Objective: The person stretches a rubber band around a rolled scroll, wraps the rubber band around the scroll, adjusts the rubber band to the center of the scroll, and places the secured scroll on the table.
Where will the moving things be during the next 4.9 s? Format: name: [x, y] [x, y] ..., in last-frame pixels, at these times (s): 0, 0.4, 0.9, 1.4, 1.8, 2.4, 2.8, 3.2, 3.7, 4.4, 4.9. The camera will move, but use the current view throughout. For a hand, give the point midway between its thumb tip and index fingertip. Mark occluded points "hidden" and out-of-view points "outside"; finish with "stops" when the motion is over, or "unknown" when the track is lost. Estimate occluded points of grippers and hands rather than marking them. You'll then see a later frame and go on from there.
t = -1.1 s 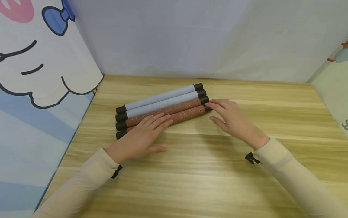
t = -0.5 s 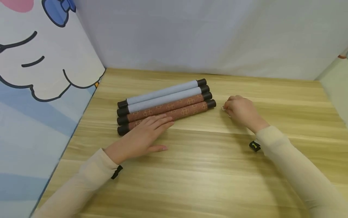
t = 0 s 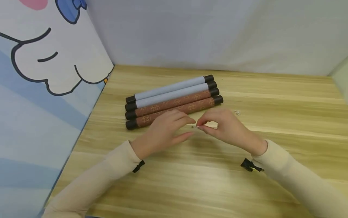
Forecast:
brown patterned scroll: [174, 108] [174, 108] [174, 108] [174, 108] [174, 108] [174, 108] [174, 108] [174, 108] [173, 108] [174, 111] [174, 117]
white rubber band: [196, 127] [193, 133] [187, 146] [193, 137] [196, 137] [185, 166] [187, 168] [195, 159] [202, 149] [208, 137] [214, 131]
left hand: [190, 127] [186, 135] [180, 133] [189, 154] [193, 162] [179, 144] [180, 141] [175, 137] [161, 115] [160, 116] [160, 122]
right hand: [195, 126] [193, 130] [191, 152] [190, 134] [190, 142] [182, 169] [185, 169] [189, 160] [194, 150] [202, 138] [206, 134]

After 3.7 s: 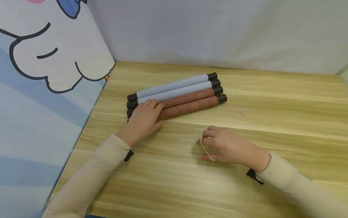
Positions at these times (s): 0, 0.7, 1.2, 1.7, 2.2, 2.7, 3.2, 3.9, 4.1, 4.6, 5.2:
brown patterned scroll: [176, 106] [177, 110] [177, 116] [175, 122] [176, 122] [176, 125] [177, 128] [177, 127] [176, 130] [176, 132] [175, 132]
white rubber band: [205, 149] [212, 137] [217, 131] [229, 117] [231, 115] [229, 115] [230, 121] [230, 123] [227, 131] [225, 136] [225, 136]
left hand: [164, 114] [162, 115] [163, 120] [160, 125] [158, 126] [158, 127] [159, 128] stops
right hand: [198, 149] [206, 137] [210, 133] [219, 120] [218, 118] [215, 119] [216, 118] [221, 115] [222, 115] [223, 115] [222, 118]

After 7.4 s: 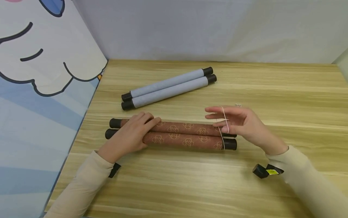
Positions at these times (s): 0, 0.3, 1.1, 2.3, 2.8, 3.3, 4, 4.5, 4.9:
brown patterned scroll: [172, 134] [169, 130] [167, 120] [166, 130] [165, 130] [166, 130] [166, 130] [170, 131] [174, 134]
white rubber band: [225, 128] [215, 126] [228, 113] [222, 131] [222, 131] [222, 131] [222, 131] [231, 127] [231, 127]
left hand: [154, 131] [154, 130] [148, 122] [150, 128] [150, 128] [151, 128] [150, 128] [151, 128] [154, 132]
right hand: [210, 120] [201, 126] [219, 106] [228, 109] [228, 109] [227, 110] [217, 130] [221, 112] [216, 106]

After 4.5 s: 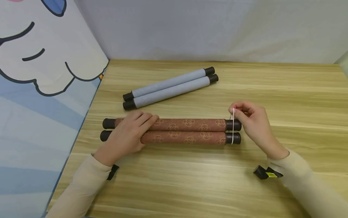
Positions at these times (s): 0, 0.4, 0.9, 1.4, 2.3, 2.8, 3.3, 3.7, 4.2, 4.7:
brown patterned scroll: [171, 131] [175, 133] [174, 137] [176, 138] [169, 129] [169, 127] [167, 123] [170, 120] [163, 120] [167, 124]
white rubber band: [233, 126] [234, 126] [221, 141] [226, 143] [218, 127] [218, 123] [217, 112] [220, 111] [209, 110] [213, 117]
left hand: [152, 127] [155, 131] [156, 134] [158, 134] [154, 129] [152, 127] [152, 126] [153, 122] [149, 123] [151, 126]
right hand: [223, 111] [218, 105] [208, 128] [216, 120] [220, 119] [218, 124] [215, 123] [212, 131] [220, 133] [218, 127]

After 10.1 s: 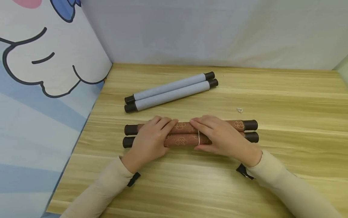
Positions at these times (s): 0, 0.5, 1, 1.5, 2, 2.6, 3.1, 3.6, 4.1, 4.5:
white rubber band: [199, 136] [190, 135] stops
right hand: [189, 134] [199, 133] [205, 134] [205, 135] [205, 135] [206, 132] [205, 131] [209, 127] [230, 109] [234, 109]

